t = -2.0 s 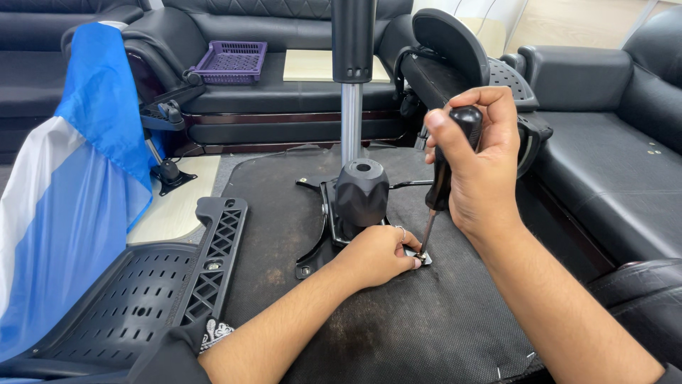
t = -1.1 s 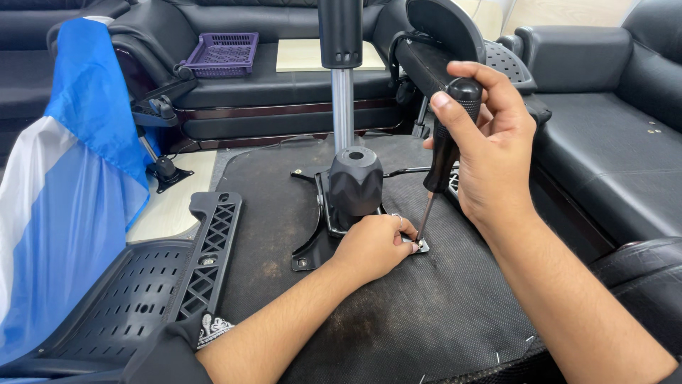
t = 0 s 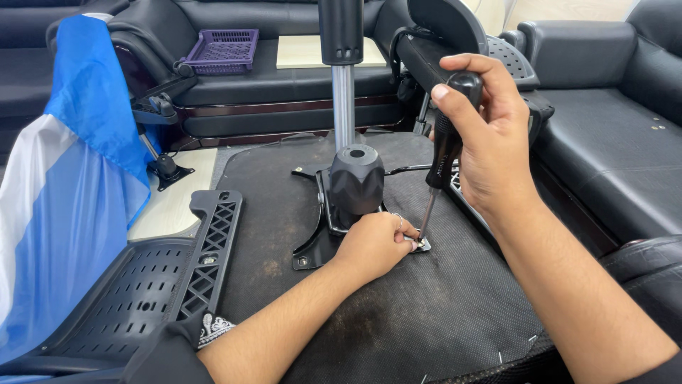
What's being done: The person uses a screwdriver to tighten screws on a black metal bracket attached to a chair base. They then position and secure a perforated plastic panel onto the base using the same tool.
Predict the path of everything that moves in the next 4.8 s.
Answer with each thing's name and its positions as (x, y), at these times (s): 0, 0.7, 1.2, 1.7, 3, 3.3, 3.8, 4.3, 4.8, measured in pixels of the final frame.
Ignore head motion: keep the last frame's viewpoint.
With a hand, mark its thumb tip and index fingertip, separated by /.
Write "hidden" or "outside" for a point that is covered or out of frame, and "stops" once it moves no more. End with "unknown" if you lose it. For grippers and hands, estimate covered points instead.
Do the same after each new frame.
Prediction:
black-handled screwdriver: (443, 160) (456, 159) (488, 159) (484, 166) (481, 166) stops
left hand: (412, 247)/(417, 236) (419, 247)/(420, 236) (424, 240)/(417, 242) (426, 245)/(423, 240) (420, 241)/(425, 236) (426, 247)/(413, 238) (428, 244)/(418, 241) (425, 244)/(423, 237) (421, 244)/(425, 237)
right hand: (439, 94)/(447, 69) (471, 82)/(475, 73) (520, 67)/(521, 66) (506, 81)/(508, 79) (497, 82)/(501, 82) (498, 83)/(500, 82) (496, 82)/(501, 81) stops

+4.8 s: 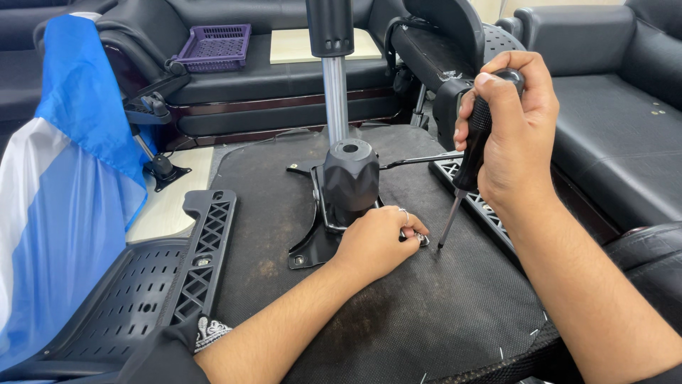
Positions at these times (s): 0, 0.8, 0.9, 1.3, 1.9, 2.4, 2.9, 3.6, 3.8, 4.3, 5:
left hand: (417, 242)/(422, 234) (425, 242)/(414, 236) (424, 243)/(412, 237) (424, 243)/(417, 237) (426, 243)/(414, 239) (428, 242)/(414, 238) (427, 242)/(411, 236) (431, 247)/(416, 235) (427, 241)/(421, 236) (431, 238)/(412, 237) (432, 239)/(411, 232)

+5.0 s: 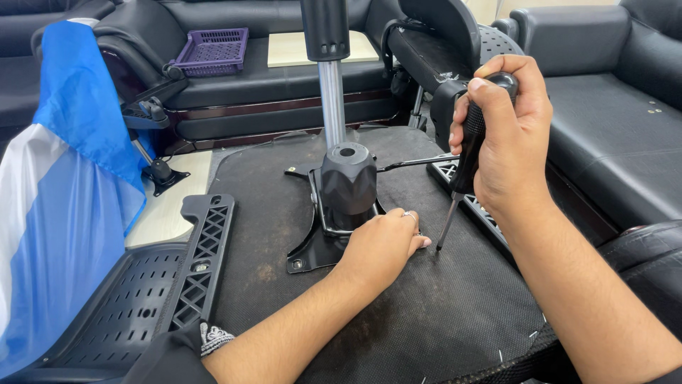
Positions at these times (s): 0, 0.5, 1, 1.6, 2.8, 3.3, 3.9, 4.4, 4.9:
black-handled screwdriver: (468, 164) (467, 166) (469, 164) (469, 165) (467, 164) (466, 163) (465, 163) (462, 162) (447, 167)
small metal bolt: hidden hidden hidden (420, 238) hidden hidden hidden (379, 264) (288, 227)
left hand: (431, 241)/(410, 234) (427, 244)/(415, 240) (432, 245)/(415, 238) (431, 246)/(413, 239) (428, 242)/(415, 237) (433, 237)/(413, 232) (424, 224)/(403, 229) (389, 258)/(397, 263) (294, 227)/(306, 241)
right hand: (475, 82)/(484, 75) (472, 84)/(478, 77) (475, 83)/(483, 77) (476, 83)/(482, 77) (472, 81)/(481, 74) (471, 81)/(480, 74) (472, 81)/(481, 73) (470, 81)/(478, 79) (445, 91)/(452, 85)

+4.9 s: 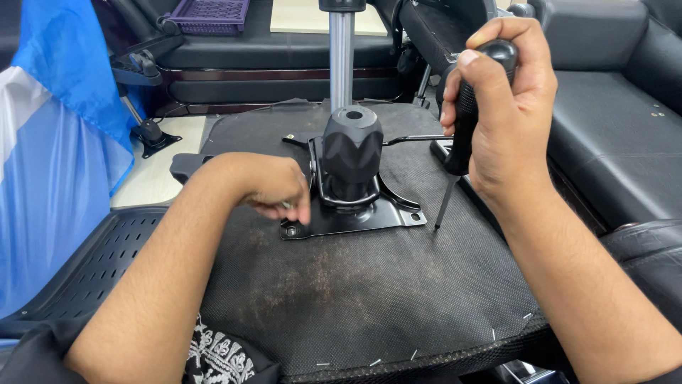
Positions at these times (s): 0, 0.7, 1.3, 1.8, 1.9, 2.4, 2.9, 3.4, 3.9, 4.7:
black-handled screwdriver: (462, 144) (444, 176) (429, 180) (433, 182) (441, 180) (525, 142) (426, 188) (410, 181) (388, 199) (392, 205)
small metal bolt: (286, 204) hidden hidden hidden hidden (309, 156) (308, 170) (306, 182) (294, 188) hidden
black metal chair bracket with knob, lever and gas cylinder: (352, 151) (349, 161) (350, 161) (350, 165) (351, 163) (356, 156) (346, 159) (341, 164) (339, 170) (333, 171)
left hand: (293, 204)/(304, 219) (334, 198)/(295, 193) (337, 198)/(302, 185) (338, 204)/(298, 191) (336, 201)/(293, 193) (318, 138)/(325, 162) (308, 145)/(313, 133) (304, 189)/(314, 177) (296, 203)/(313, 189) (136, 236)/(142, 226)
right hand: (468, 59)/(477, 53) (363, 157)/(386, 105) (345, 155)/(356, 106) (349, 159)/(359, 114) (358, 148)/(366, 115) (493, 53)/(505, 43) (338, 173)/(342, 98) (321, 157)/(325, 103) (322, 172)/(319, 151) (328, 170)/(324, 150)

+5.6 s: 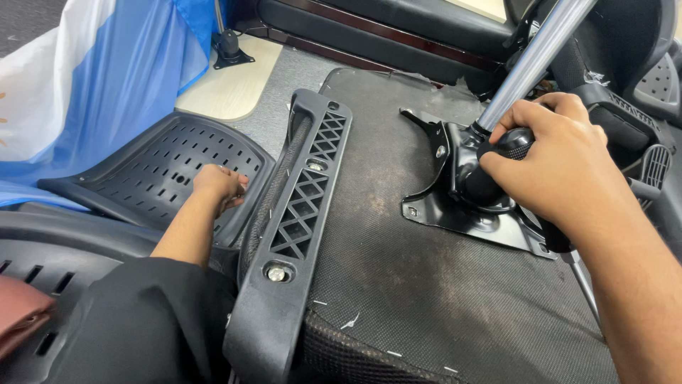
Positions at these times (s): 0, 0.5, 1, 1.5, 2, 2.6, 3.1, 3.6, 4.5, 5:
black-handled screwdriver: (550, 226) (545, 223) (545, 224) (549, 228) (552, 230) (548, 228) (540, 230) (550, 234) outside outside
black metal chair bracket with knob, lever and gas cylinder: (480, 166) (473, 164) (470, 162) (473, 164) (503, 177) (518, 181) (527, 173) (527, 177) (564, 168) (566, 168)
left hand: (242, 190)/(246, 183) (228, 197)/(233, 191) (227, 192)/(230, 182) (239, 115)/(242, 114) (365, 128)/(360, 121) (346, 197)/(285, 145) (376, 184)/(364, 107) (518, 199)/(513, 127) (533, 194)/(520, 130) (538, 193)/(509, 118)
right hand: (493, 165)/(501, 141) (489, 164)/(494, 140) (488, 165)/(492, 141) (490, 165)/(496, 138) (498, 171)/(502, 146) (501, 171)/(501, 143) (499, 177)/(499, 144) (506, 175)/(499, 136) outside outside

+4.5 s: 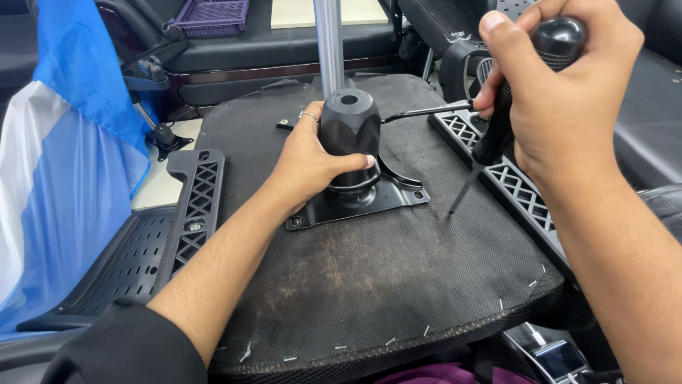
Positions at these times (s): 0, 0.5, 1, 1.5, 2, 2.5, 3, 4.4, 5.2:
black-handled screwdriver: (499, 130) (516, 133) (429, 177) (421, 170) (424, 175) (363, 171) (216, 172) (162, 200) (115, 215)
black metal chair bracket with knob, lever and gas cylinder: (348, 139) (349, 140) (335, 152) (314, 161) (309, 170) (203, 200) stops
left hand: (370, 163)/(345, 112) (372, 161)/(336, 105) (359, 179)/(337, 103) (255, 231)/(185, 167) (208, 322)/(128, 292) (204, 328)/(137, 285) (204, 332)/(136, 282) stops
right hand: (494, 20)/(517, 38) (559, 0)/(582, 13) (327, 135)/(338, 81) (336, 141)/(330, 96) (336, 141)/(330, 95) (252, 89)/(285, 86) (166, 37)/(198, 46) (105, 53)/(140, 65) (8, 59)/(57, 69)

